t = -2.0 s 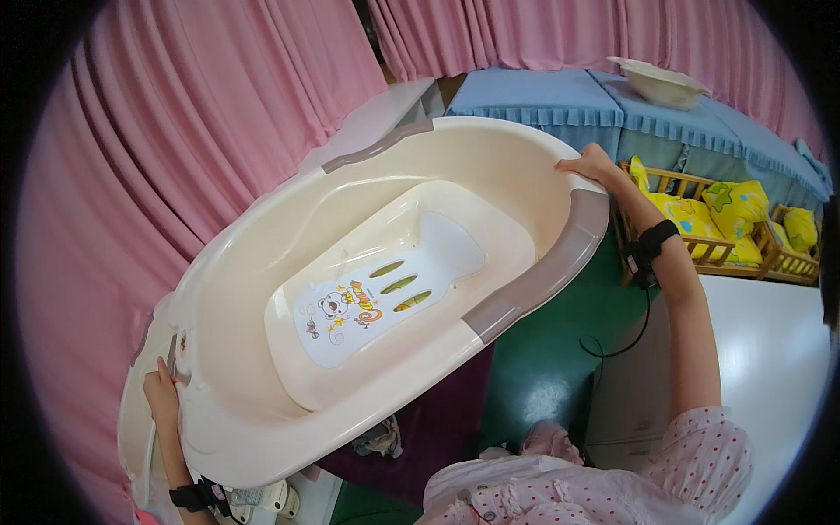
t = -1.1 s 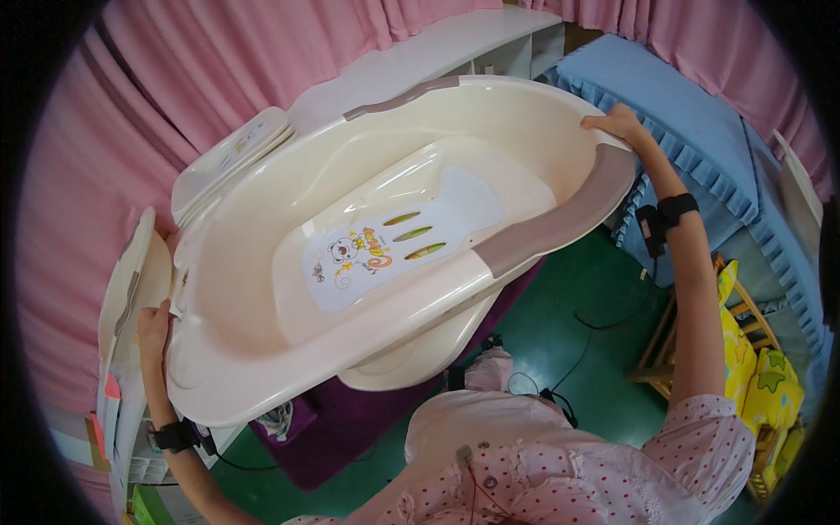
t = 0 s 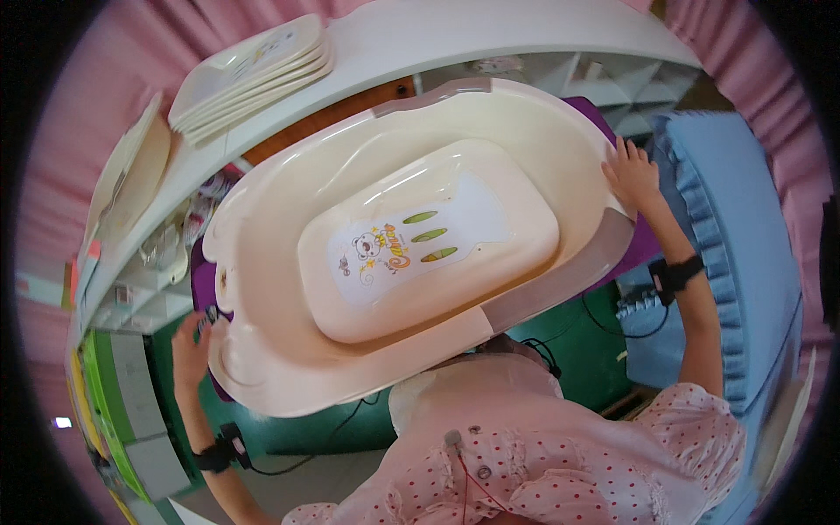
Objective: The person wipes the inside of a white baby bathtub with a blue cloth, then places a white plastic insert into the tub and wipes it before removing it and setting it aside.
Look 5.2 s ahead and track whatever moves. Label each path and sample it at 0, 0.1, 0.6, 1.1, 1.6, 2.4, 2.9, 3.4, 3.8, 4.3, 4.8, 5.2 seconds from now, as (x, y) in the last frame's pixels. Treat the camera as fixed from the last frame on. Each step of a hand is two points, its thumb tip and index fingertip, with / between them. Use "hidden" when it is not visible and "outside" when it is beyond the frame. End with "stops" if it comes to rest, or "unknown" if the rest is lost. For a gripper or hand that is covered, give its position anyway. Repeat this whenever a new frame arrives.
white baby bathtub: (413, 243) (410, 243) (399, 235) (396, 240) (388, 246) stops
white plastic bath insert: (427, 239) (424, 236) (409, 232) (410, 236) (440, 228) (437, 213) (424, 206) (445, 134) outside outside (456, 43) (411, 43)
left hand: (202, 316)/(197, 303) (206, 318)/(198, 300) (274, 357)/(254, 338) (271, 355)/(250, 339) (278, 345)/(254, 329) (282, 356)/(252, 337) stops
right hand: (609, 168)/(619, 146) (598, 180)/(599, 150) (583, 227)/(579, 215) (571, 229)/(572, 221) (530, 179)/(546, 168) (533, 156)/(536, 136) (529, 188)/(534, 140) (616, 198)/(641, 115) (745, 41)/(723, 18) outside (523, 28)/(535, 38) (407, 101)/(399, 84)

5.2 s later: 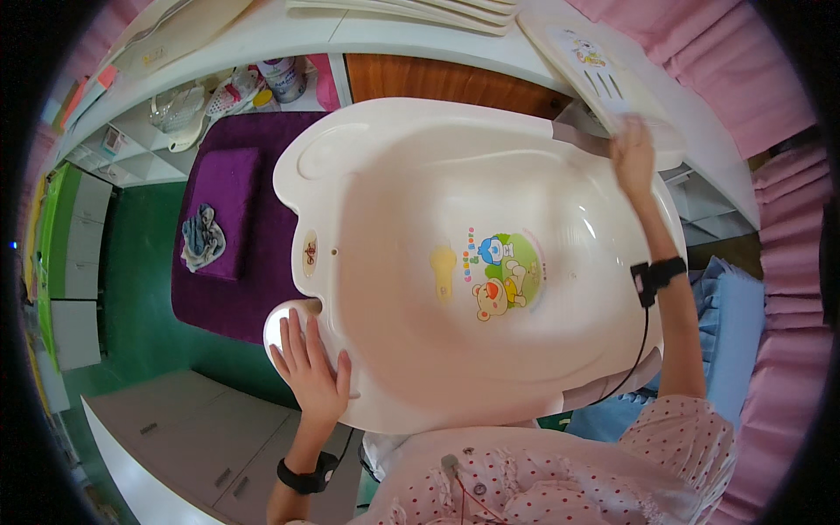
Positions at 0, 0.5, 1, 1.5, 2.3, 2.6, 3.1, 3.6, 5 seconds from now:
blue cloth: (202, 238) (202, 238) (202, 238) (202, 238) (202, 238) (200, 227) (281, 275) (584, 352) (566, 319)
left hand: (342, 352)/(309, 317) (345, 353)/(316, 316) (346, 352)/(316, 318) (336, 351)/(314, 316) (218, 261)/(200, 233) (211, 260)/(201, 256) (268, 299)/(242, 265) (531, 376)/(534, 343) (508, 302)/(495, 252)
right hand: (596, 150)/(598, 129) (442, 277)/(422, 259) (432, 247)/(445, 245) (607, 130)/(602, 117) (620, 287)/(614, 275) (581, 271)/(574, 262) (526, 351)/(528, 265) (601, 313)/(621, 264) (693, 226)/(715, 196)

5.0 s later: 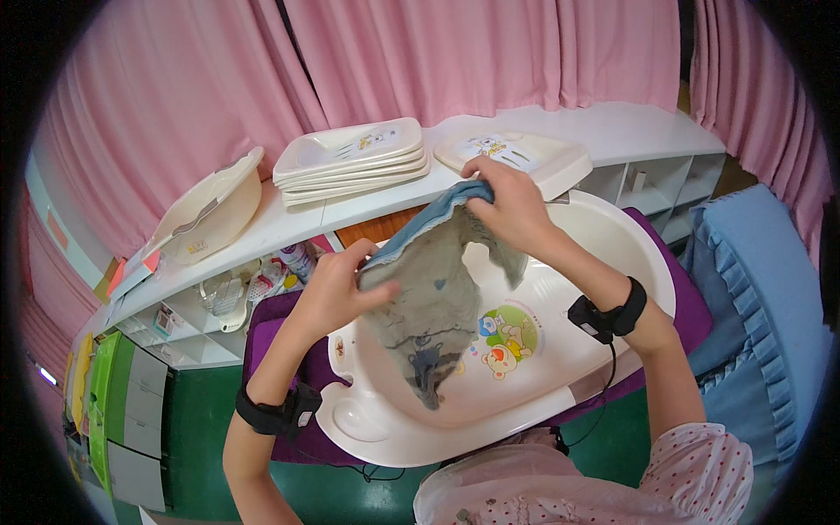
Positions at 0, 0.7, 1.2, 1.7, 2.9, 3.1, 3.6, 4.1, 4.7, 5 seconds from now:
blue cloth: (433, 282) (387, 251) (380, 289) (377, 252) (446, 317) (461, 302) (439, 368) (449, 364) (540, 340) (540, 358)
left hand: (394, 285)/(382, 269) (340, 206)/(348, 203) (355, 216)/(359, 207) (300, 229)/(310, 224) (370, 318)/(366, 311) (376, 327)/(375, 320) (355, 324)/(344, 297) stops
right hand: (478, 194)/(475, 170) (431, 264)/(433, 248) (435, 251)/(410, 266) (464, 180)/(459, 157) (476, 264)/(479, 268) (462, 242)/(462, 241) (461, 374)/(446, 367) (444, 392)/(426, 370) (553, 362)/(532, 347) (561, 388)/(527, 381)

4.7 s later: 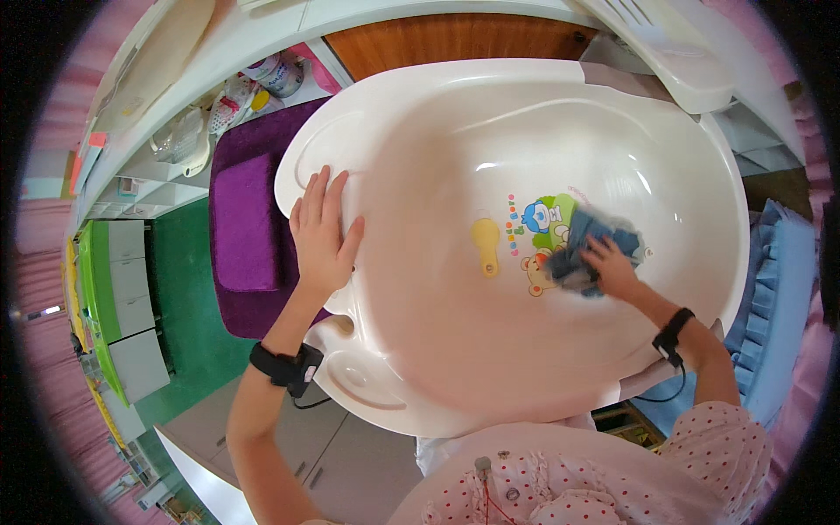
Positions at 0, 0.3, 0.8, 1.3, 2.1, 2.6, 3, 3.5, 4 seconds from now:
blue cloth: (591, 252) (586, 280) (536, 259) (536, 255) (536, 255) (532, 261) (548, 254) (556, 246) (556, 246)
small white drain plug: (654, 256) (654, 256) (654, 256) (654, 256) (629, 229) (498, 270) (508, 256) (475, 267) (480, 270)
right hand: (594, 282)/(579, 254) (594, 324)/(563, 299) (555, 292)/(504, 265) (535, 275)/(515, 247) (637, 263)/(636, 241) (516, 256)/(498, 257) (532, 248)/(523, 244) (491, 259)/(488, 251) (494, 262)/(497, 255)

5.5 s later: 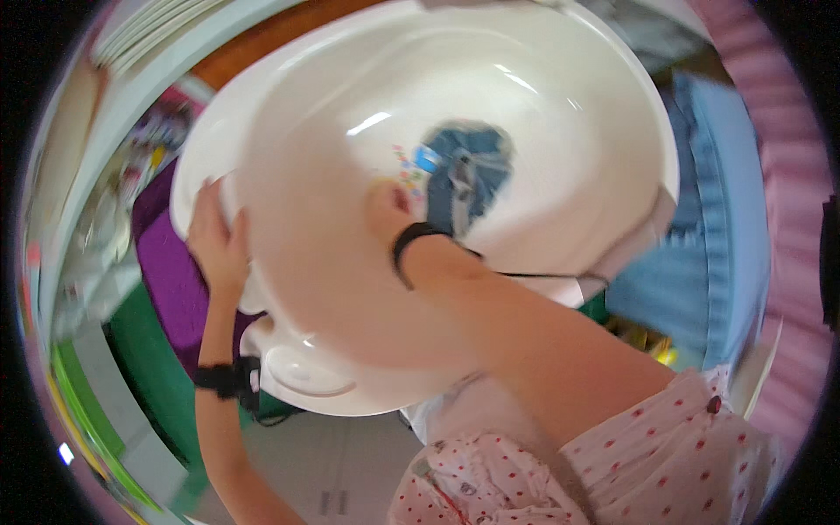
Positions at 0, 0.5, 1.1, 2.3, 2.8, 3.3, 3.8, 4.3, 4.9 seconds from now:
blue cloth: (462, 173) (462, 173) (457, 163) (439, 267) (589, 135) (547, 222) (364, 205) (519, 160) (403, 203)
left hand: (221, 221)/(196, 195) (211, 196)/(201, 175) (215, 210)/(198, 180) (223, 210)/(205, 182) (227, 207)/(208, 176) (231, 207)/(206, 179) (237, 204)/(210, 178) (234, 210)/(207, 181) (236, 213)/(209, 187)
right hand: (386, 196)/(386, 199) (390, 207)/(392, 203) (461, 165)/(440, 129) (476, 275)/(446, 273) (596, 167)/(577, 136) (547, 247)/(520, 237) (394, 220)/(376, 227) (531, 160)/(507, 147) (448, 228)/(431, 232)

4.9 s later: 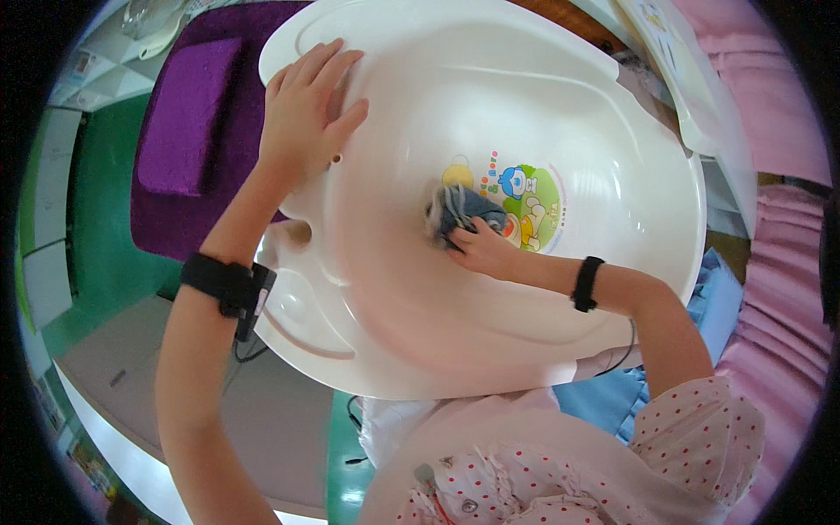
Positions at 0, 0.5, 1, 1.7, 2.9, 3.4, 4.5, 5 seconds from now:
blue cloth: (462, 215) (547, 185) (479, 116) (381, 214) (555, 115) (395, 174) (491, 170) (629, 220)
left hand: (356, 106)/(354, 59) (358, 106)/(362, 57) (351, 110)/(353, 60) (352, 108)/(354, 59) (341, 116)/(344, 65) (342, 106)/(346, 57) (338, 106)/(341, 62) (330, 107)/(334, 60)
right hand: (480, 260)/(464, 255) (552, 199)/(549, 162) (460, 121)/(483, 91) (398, 207)/(373, 231) (497, 105)/(549, 91) (385, 228)/(371, 191) (519, 172)/(501, 170) (622, 259)/(618, 255)

